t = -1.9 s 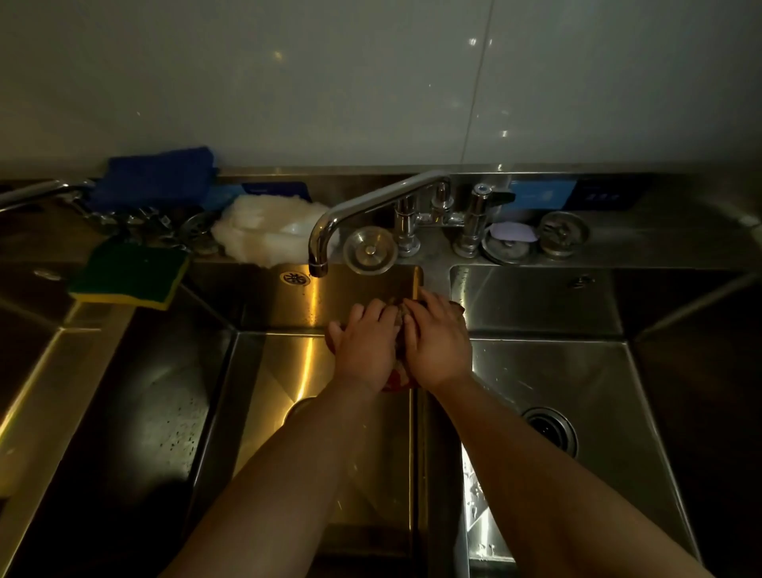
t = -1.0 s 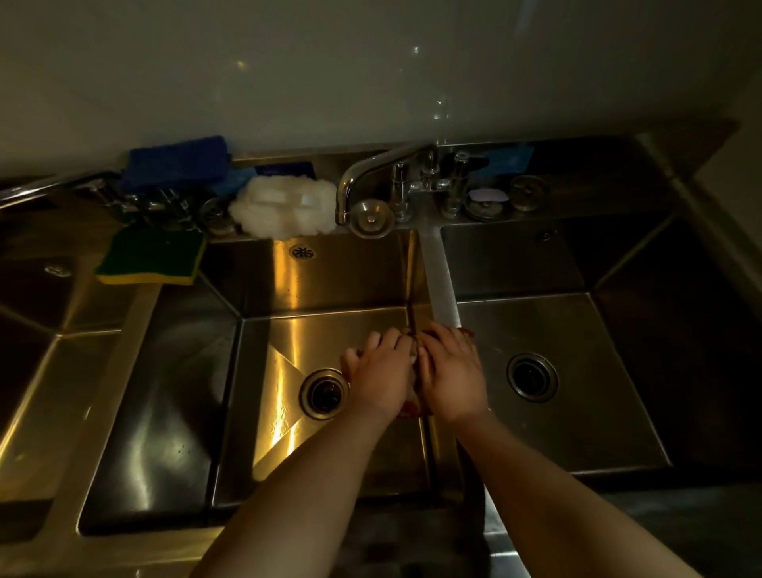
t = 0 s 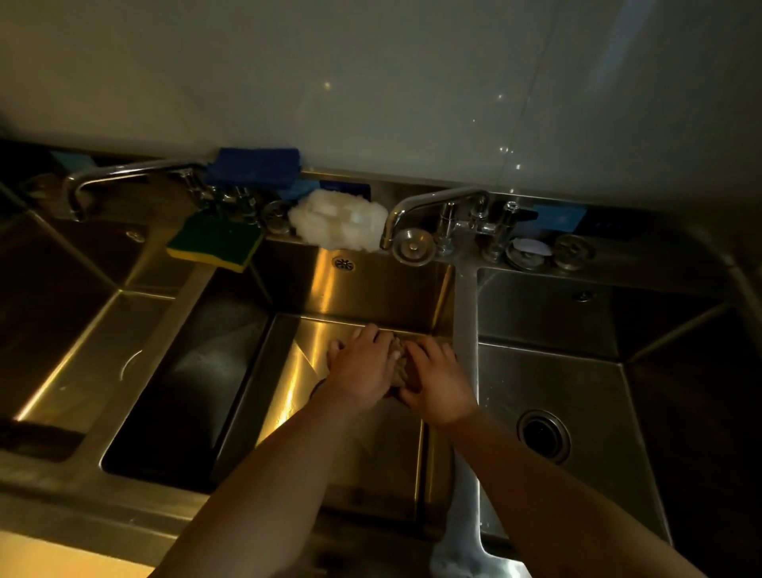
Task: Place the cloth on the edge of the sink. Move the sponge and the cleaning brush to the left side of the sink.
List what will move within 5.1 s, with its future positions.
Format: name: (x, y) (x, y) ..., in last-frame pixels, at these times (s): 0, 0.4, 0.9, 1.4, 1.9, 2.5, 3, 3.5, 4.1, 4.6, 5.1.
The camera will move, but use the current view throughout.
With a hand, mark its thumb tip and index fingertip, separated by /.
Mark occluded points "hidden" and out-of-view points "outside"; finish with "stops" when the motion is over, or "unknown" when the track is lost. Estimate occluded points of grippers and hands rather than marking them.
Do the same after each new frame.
brown and red cloth: (398, 364) (339, 362) (212, 371) (106, 360) (68, 340) outside outside outside outside stops
left hand: (398, 348)/(395, 331) (291, 398)/(302, 340) (64, 438)/(72, 385) outside outside outside outside outside outside outside/(6, 292) (52, 293)/(85, 265)
right hand: (395, 388)/(403, 339) (324, 392)/(323, 345) (99, 439)/(104, 382) outside outside outside outside outside outside outside/(12, 297) (66, 294)/(96, 274)

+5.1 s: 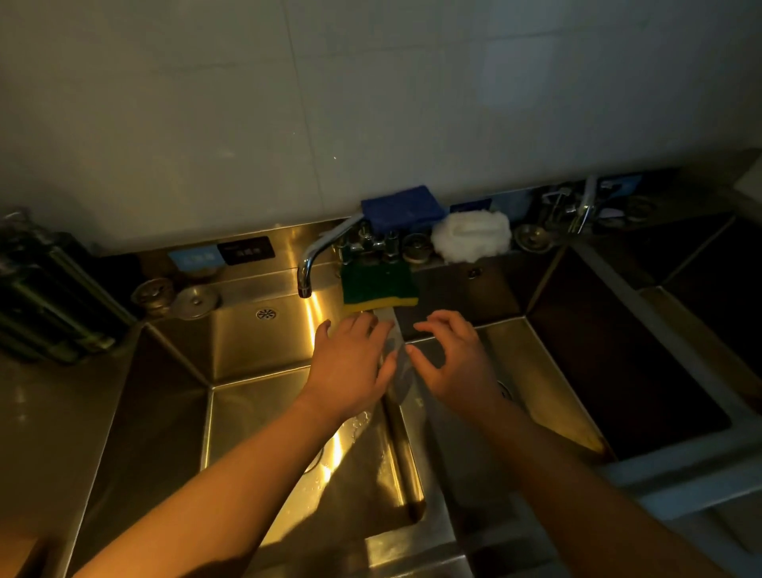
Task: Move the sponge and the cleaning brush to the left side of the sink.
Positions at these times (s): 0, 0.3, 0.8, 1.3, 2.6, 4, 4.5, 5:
green and yellow sponge: (380, 286) (380, 286) (380, 286) (379, 284) (380, 287) (265, 448) (58, 545) (35, 448)
blue scouring pad: (402, 210) (402, 210) (402, 210) (402, 210) (410, 205) (359, 372) (222, 430) (167, 364)
left hand: (394, 352)/(390, 322) (403, 330)/(401, 300) (415, 282)/(410, 255) (407, 284)/(401, 261) (390, 296)/(401, 266) (285, 444)/(298, 392) (105, 519)/(123, 453) (79, 435)/(99, 383)
right hand: (408, 348)/(416, 323) (416, 322)/(422, 300) (434, 264)/(435, 249) (438, 238)/(437, 219) (428, 216)/(420, 203) (383, 380)/(370, 357) (255, 430)/(246, 406) (200, 370)/(194, 349)

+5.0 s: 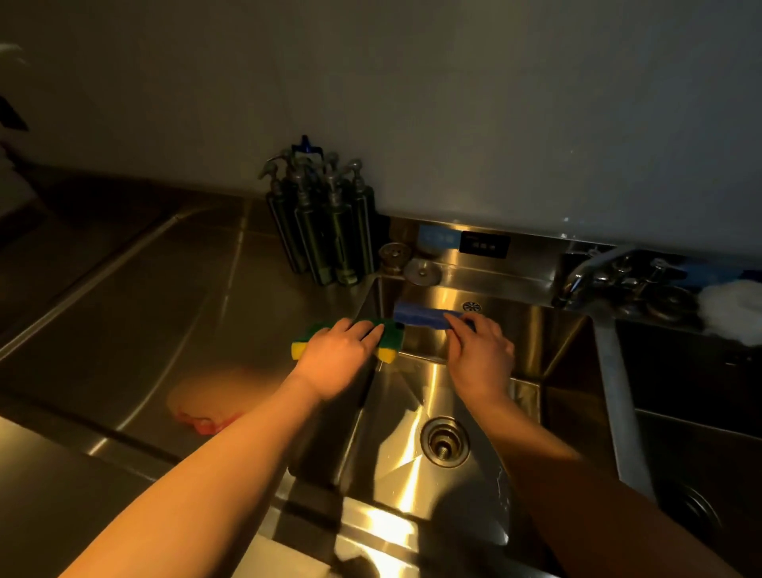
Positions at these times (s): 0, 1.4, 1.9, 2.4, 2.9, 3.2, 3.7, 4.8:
green and yellow sponge: (349, 340) (304, 315) (312, 331) stops
blue scouring pad: (433, 318) (364, 295) (321, 290) (304, 307) stops
left hand: (361, 344)/(382, 310) (309, 334)/(323, 304) (282, 298)/(290, 264) (282, 325)/(300, 298) (289, 317)/(308, 292) (315, 312)/(325, 289) (409, 316)/(415, 289) (587, 387)/(592, 350)
right hand: (452, 334)/(449, 314) (371, 303)/(376, 292) (320, 309)/(324, 291) (299, 327)/(303, 314) (314, 321)/(316, 304) (328, 320)/(336, 300) (428, 337)/(438, 323) (636, 403)/(652, 381)

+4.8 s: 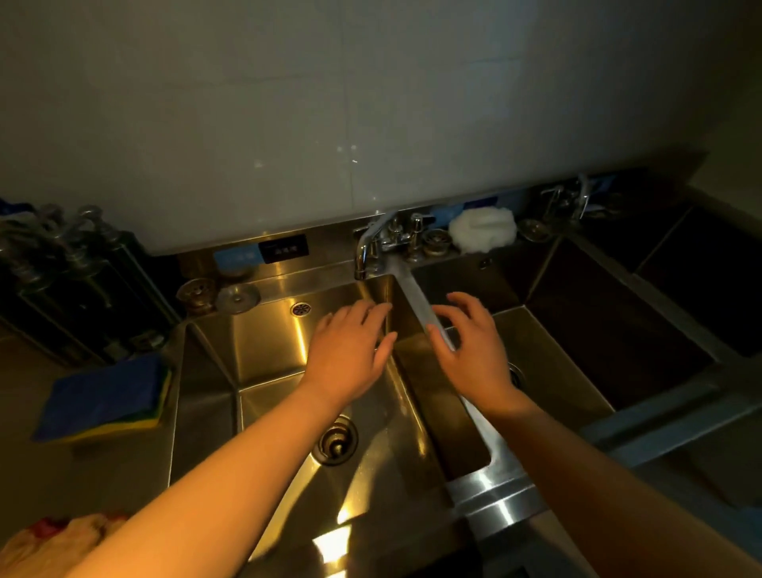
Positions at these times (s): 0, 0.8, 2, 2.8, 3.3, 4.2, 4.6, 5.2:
fluffy white cleaning brush: (482, 229) (482, 229) (473, 238) (440, 285) (360, 342) (208, 368) (162, 364) (103, 380)
left hand: (394, 332)/(388, 302) (535, 247)/(522, 226) (480, 249)/(467, 236) (445, 313)/(430, 302) (334, 359)/(317, 343) (137, 393)/(123, 373) (75, 381)/(69, 361) (17, 391)/(14, 365)
right hand: (428, 326)/(432, 305) (552, 236)/(548, 222) (492, 229)/(487, 217) (467, 263)/(459, 257) (374, 321)/(363, 312) (185, 341)/(190, 336) (129, 339)/(141, 327) (54, 353)/(63, 341)

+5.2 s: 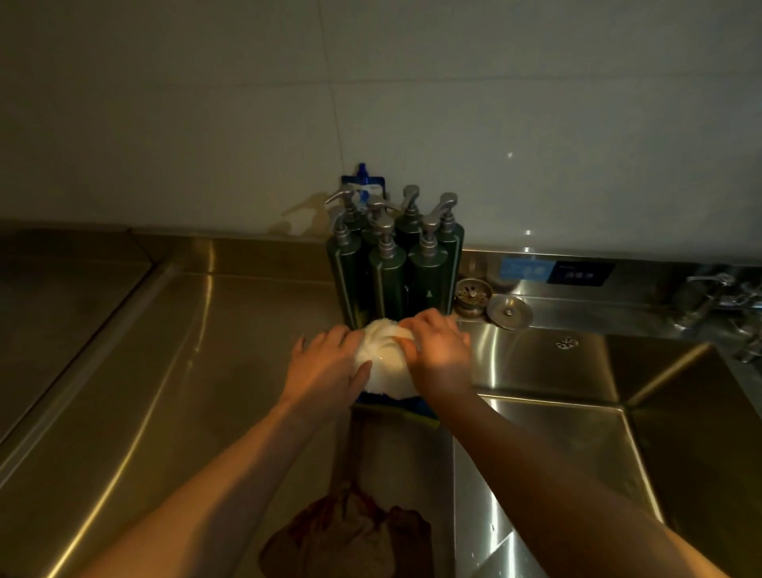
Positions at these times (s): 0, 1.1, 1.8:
fluffy white cleaning brush: (392, 358) (400, 363) (405, 348)
left hand: (371, 362)/(364, 332) (381, 419)/(381, 357) (386, 398)/(389, 329)
right hand: (400, 335)/(401, 322) (409, 407)/(426, 345) (426, 383)/(431, 324)

